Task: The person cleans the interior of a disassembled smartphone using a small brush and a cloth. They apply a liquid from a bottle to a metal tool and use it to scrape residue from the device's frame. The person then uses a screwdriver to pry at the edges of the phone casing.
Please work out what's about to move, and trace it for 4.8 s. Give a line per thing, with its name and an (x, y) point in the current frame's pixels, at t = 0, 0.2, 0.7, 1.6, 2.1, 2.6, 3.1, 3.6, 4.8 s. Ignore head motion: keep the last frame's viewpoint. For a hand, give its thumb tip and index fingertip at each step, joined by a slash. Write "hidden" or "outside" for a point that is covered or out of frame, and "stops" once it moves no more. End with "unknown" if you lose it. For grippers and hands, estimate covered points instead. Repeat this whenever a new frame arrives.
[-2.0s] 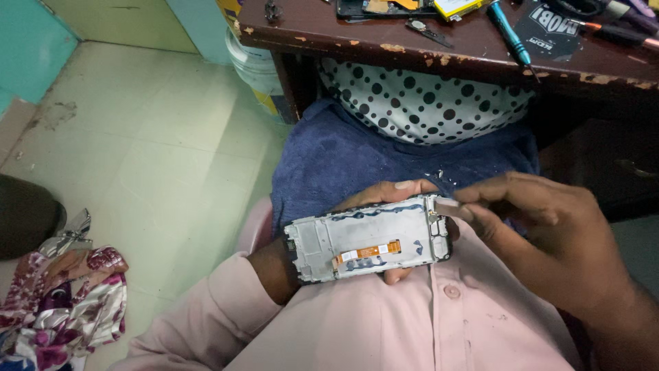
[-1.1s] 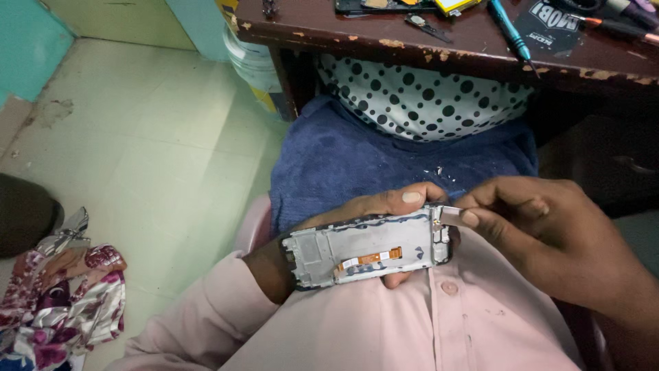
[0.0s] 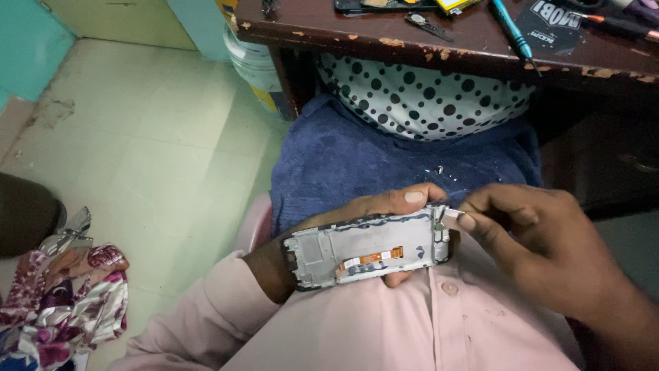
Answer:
disassembled smartphone frame: (368, 247) (366, 245) (369, 241) (368, 233) (363, 234) (366, 233) (385, 181) (385, 161) (452, 248)
small flat metal blade: (453, 218) (450, 218) (459, 211) (476, 171) (484, 158) (491, 146) (497, 135) (465, 214) (532, 182)
left hand: (405, 183)/(432, 221) (405, 182)/(431, 221) (404, 180)/(430, 222) (401, 167)/(427, 211) (402, 171)/(434, 214) (395, 167)/(432, 215) (345, 121)/(406, 123) (328, 109)/(396, 96) (389, 134)/(497, 184)
right hand: (467, 226)/(460, 225) (469, 231)/(461, 228) (455, 227)/(450, 211) (462, 170)/(468, 157) outside (478, 2)/outside (494, 146)/(504, 120) (478, 217)/(469, 208) (536, 190)/(530, 189)

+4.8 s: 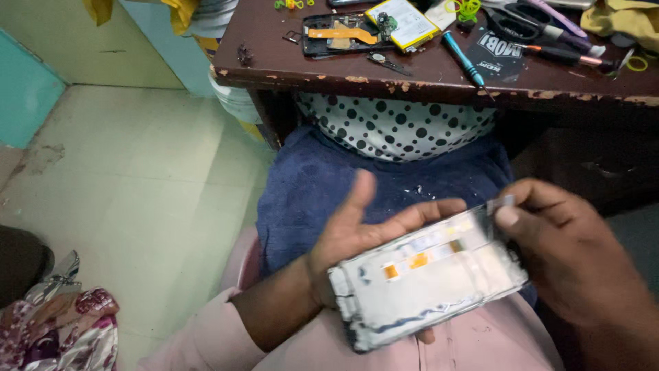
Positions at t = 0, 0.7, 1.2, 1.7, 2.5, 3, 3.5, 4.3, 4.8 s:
disassembled smartphone frame: (427, 275) (400, 263) (399, 259) (395, 266) (396, 279) (394, 275) (391, 267) (392, 273) (394, 275)
small flat metal blade: (500, 205) (542, 208) (513, 211) (490, 223) (453, 242) (443, 237) (440, 236) (439, 240) (447, 234)
left hand: (362, 170)/(463, 212) (384, 218)/(436, 245) (371, 216)/(433, 238) (375, 226)/(425, 224) (391, 236)/(439, 237) (395, 227)/(440, 262) (393, 219)/(436, 266) (399, 221)/(437, 273) (401, 222)/(440, 268)
right hand: (505, 212)/(500, 212) (569, 225)/(554, 198) (515, 224)/(516, 205) (507, 244)/(507, 230) (456, 258)/(461, 247) (450, 258)/(455, 244) (451, 261)/(453, 246) (466, 267)/(452, 248) (461, 260)/(465, 233)

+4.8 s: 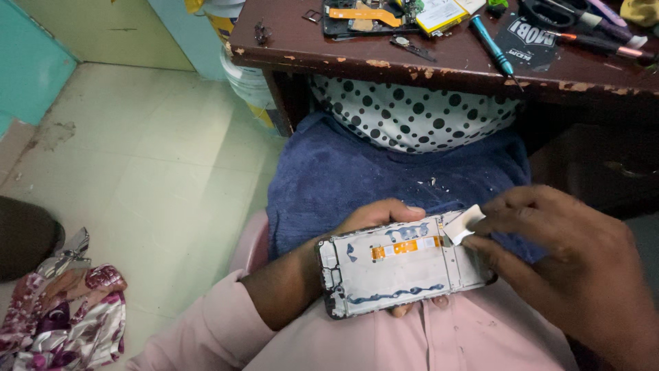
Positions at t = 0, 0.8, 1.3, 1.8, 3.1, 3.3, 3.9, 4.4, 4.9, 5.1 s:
disassembled smartphone frame: (406, 264) (409, 264) (407, 263) (396, 240) (398, 249) stops
small flat metal blade: (464, 224) (470, 231) (469, 229) (452, 204) (449, 213) stops
left hand: (415, 211)/(454, 258) (417, 214)/(454, 264) (417, 213)/(453, 268) (403, 191)/(436, 233) (404, 200)/(439, 241) (403, 199)/(438, 242) (405, 196)/(435, 245) stops
right hand: (477, 251)/(483, 224) (477, 245)/(487, 199) (478, 242)/(485, 235) (463, 207)/(460, 214) (454, 215)/(449, 226) (451, 216)/(451, 229) (449, 215)/(448, 214) stops

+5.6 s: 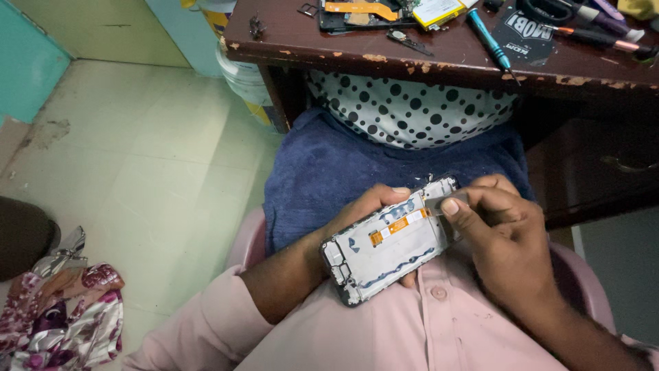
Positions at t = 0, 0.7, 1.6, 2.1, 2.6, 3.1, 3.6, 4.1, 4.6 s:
disassembled smartphone frame: (392, 240) (398, 247) (398, 244) (395, 240) (397, 246) (400, 248) (390, 218) (403, 191) (413, 204)
small flat metal blade: (445, 204) (459, 217) (486, 192) (461, 161) (427, 176) (437, 154) (504, 158) (489, 172) (463, 198)
left hand: (400, 192)/(434, 236) (401, 197)/(441, 238) (405, 196)/(443, 240) (402, 191)/(440, 235) (407, 258)/(418, 212) (409, 196)/(439, 240) (389, 171)/(440, 172) (390, 176)/(361, 110) (414, 222)/(376, 109)
right hand: (448, 207)/(443, 211) (464, 214)/(462, 224) (492, 190)/(489, 188) (457, 206)/(469, 165) (443, 213)/(435, 180) (444, 196)/(442, 145) (511, 168)/(523, 151) (501, 188)/(503, 175) (479, 203)/(474, 188)

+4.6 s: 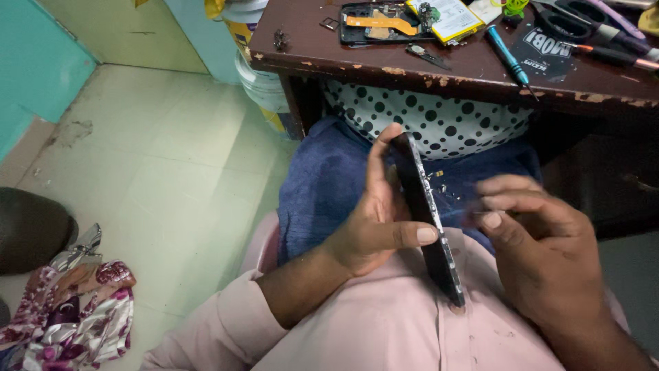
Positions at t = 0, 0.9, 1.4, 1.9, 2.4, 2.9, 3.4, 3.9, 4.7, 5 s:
disassembled smartphone frame: (427, 218) (412, 209) (415, 212) (412, 208) (412, 207) (408, 212) (408, 209) (418, 208) (415, 207) (410, 205)
small flat metal blade: (477, 213) (567, 100) (581, 68) stops
black and copper screwdriver: (613, 56) (613, 56) (613, 56) (613, 56) (613, 56) (613, 56) (624, 38) (561, 191) (520, 274) (516, 276)
left hand: (428, 237)/(393, 124) (404, 207)/(388, 136) (404, 205)/(414, 144) (399, 199)/(412, 151) (398, 202)/(412, 157) (397, 209)/(406, 145) (396, 205)/(410, 149) (422, 228)/(383, 124) (431, 240)/(368, 127) (434, 239)/(361, 127)
right hand: (493, 219)/(487, 204) (572, 101)/(584, 87) (618, 48)/(622, 35) outside (612, 72)/(611, 53) (637, 19)/(634, 4) (626, 33)/(632, 14) (563, 207)/(548, 200) (491, 275)/(501, 254) (483, 275)/(496, 253)

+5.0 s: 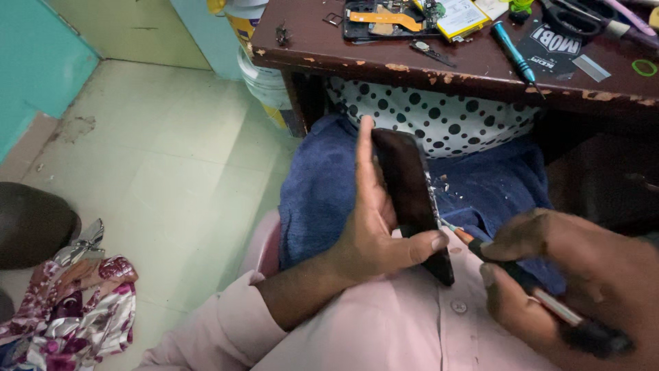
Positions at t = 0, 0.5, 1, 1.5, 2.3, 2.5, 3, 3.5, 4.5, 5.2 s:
disassembled smartphone frame: (412, 204) (411, 201) (408, 197) (409, 199) (414, 203) (417, 204) (418, 206) (418, 212) (417, 218) (418, 219)
black and copper screwdriver: (520, 278) (483, 277) (470, 276) (467, 277) (475, 271) (474, 271) (477, 277) (481, 279) (495, 281) (474, 285)
left hand: (437, 239)/(363, 124) (428, 227)/(362, 124) (422, 225)/(362, 123) (423, 223)/(367, 129) (432, 224)/(382, 129) (426, 225)/(384, 130) (436, 232)/(385, 127) (426, 223)/(394, 129) (426, 230)/(397, 129) (433, 228)/(399, 130)
right hand: (486, 277)/(499, 255) (454, 270)/(472, 249) (445, 264)/(470, 254) (441, 270)/(457, 247) (451, 258)/(464, 242) (457, 259)/(468, 245) (448, 267)/(472, 252) (455, 273)/(473, 255) (462, 280)/(479, 260) (450, 270)/(457, 246)

